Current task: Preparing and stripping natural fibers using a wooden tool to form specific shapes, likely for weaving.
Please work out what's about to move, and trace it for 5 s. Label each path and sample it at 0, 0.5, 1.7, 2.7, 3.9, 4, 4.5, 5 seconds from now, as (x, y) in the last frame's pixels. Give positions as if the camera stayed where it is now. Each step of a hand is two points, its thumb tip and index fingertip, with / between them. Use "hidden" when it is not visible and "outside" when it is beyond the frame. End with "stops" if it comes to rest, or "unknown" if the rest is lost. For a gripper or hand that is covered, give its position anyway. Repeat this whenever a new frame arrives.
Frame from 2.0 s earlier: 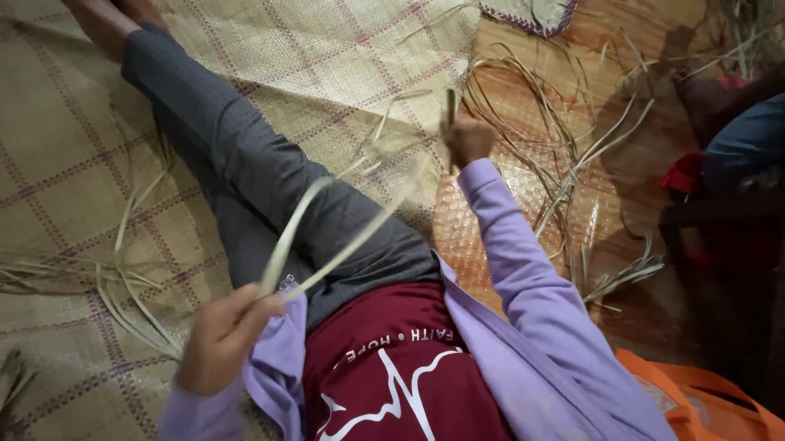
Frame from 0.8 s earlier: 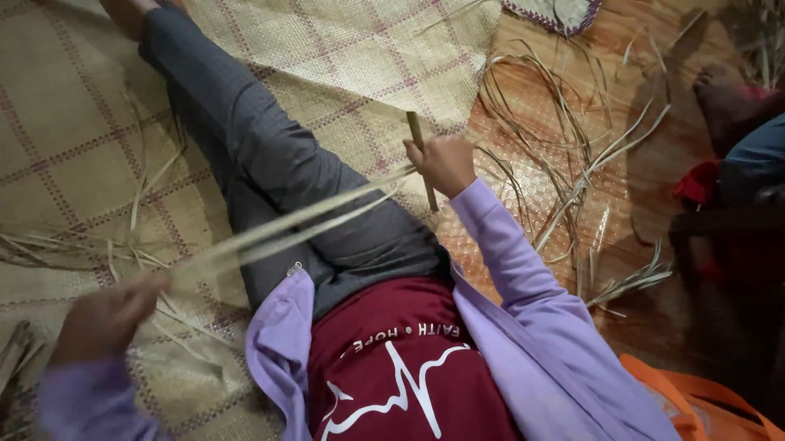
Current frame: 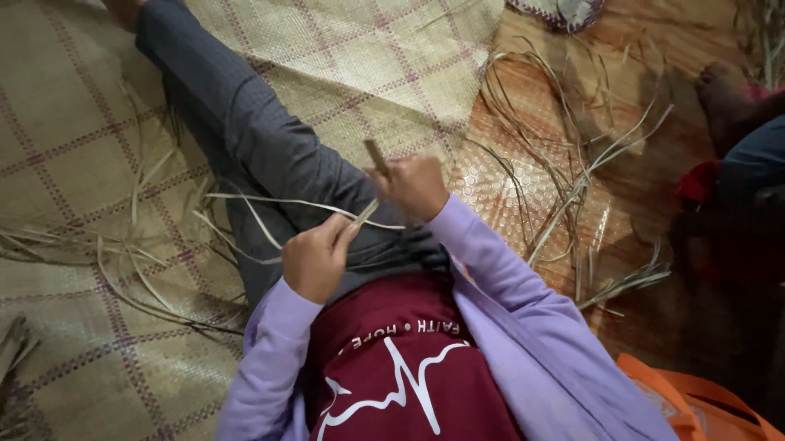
flat wooden stick tool: (391, 184) (463, 121) (357, 207) (419, 141) (368, 204) (382, 189) (451, 130) (428, 197)
pair of pale fiber strips: (356, 223) (355, 231) (343, 216) (368, 238) (351, 217) (370, 224) (363, 259) (352, 201)
left hand: (358, 230)/(352, 237) (334, 251)/(332, 265) (360, 228)/(354, 238) (364, 249)/(363, 264) (369, 229)/(362, 242) (372, 233)/(366, 246) (364, 268)/(362, 282) (350, 207)/(356, 211)
right hand: (371, 173)/(392, 183) (446, 105)/(467, 122) (341, 198)/(361, 200) (404, 124)/(418, 134) (346, 195)/(367, 209) (356, 177)/(379, 194) (435, 110)/(450, 133) (412, 182)/(406, 187)

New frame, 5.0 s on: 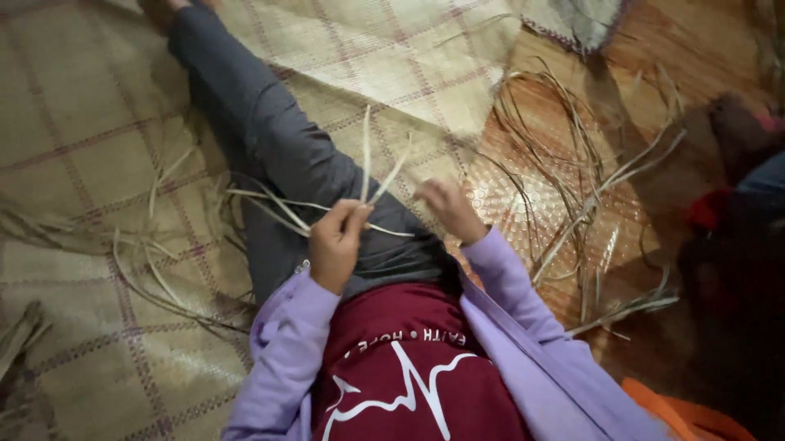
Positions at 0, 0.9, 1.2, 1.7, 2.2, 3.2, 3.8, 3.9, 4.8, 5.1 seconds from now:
flat wooden stick tool: (438, 206) (434, 195) (504, 197) (441, 200) (385, 204) hidden (387, 206) (386, 202) (524, 179) (528, 176)
pair of pale fiber strips: (365, 203) (338, 200) (323, 186) (326, 183) (365, 205) (299, 171) (364, 197) (367, 198) (285, 182) (336, 180)
left hand: (364, 209)/(369, 214) (328, 207)/(327, 211) (303, 193)/(301, 198) (319, 194)/(317, 192) (365, 210)/(362, 212) (296, 172)/(295, 178) (360, 194)/(362, 207) (368, 199)/(368, 211) (271, 189)/(269, 196) (324, 183)/(320, 193)
right hand: (423, 191)/(416, 195) (436, 167)/(441, 200) (520, 158)/(514, 197) (487, 202)/(500, 213) (377, 197)/(384, 221) (500, 222)/(507, 248) (380, 201)/(387, 229) (379, 191)/(389, 229) (556, 141)/(548, 158) (542, 145)/(518, 167)

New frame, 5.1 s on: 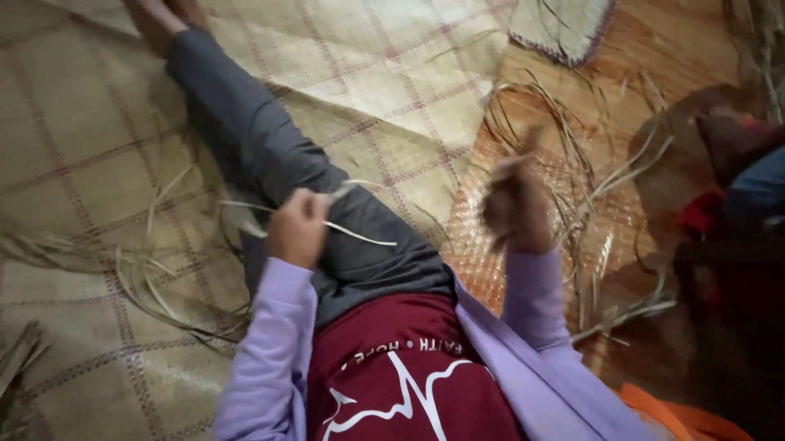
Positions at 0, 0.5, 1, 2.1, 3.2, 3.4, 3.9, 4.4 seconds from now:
flat wooden stick tool: (515, 186) (382, 216) (419, 194) (401, 217) (397, 207) (424, 185) (488, 142) (380, 229)
pair of pale fiber strips: (329, 196) (359, 221) (352, 234) (367, 232) (371, 244) (357, 251) (335, 251) (352, 239)
left hand: (318, 199)/(313, 209) (367, 225)/(365, 227) (343, 241)/(337, 248) (374, 231)/(380, 228) (366, 253)/(365, 262) (350, 263)/(345, 276) (328, 264)/(327, 278) (369, 243)/(367, 251)
right hand: (527, 156)/(506, 178) (366, 194)/(378, 216) (401, 183)/(420, 193) (387, 190)/(385, 225) (379, 198)/(402, 211) (409, 170)/(425, 185) (478, 132)/(487, 149) (361, 211)/(373, 238)

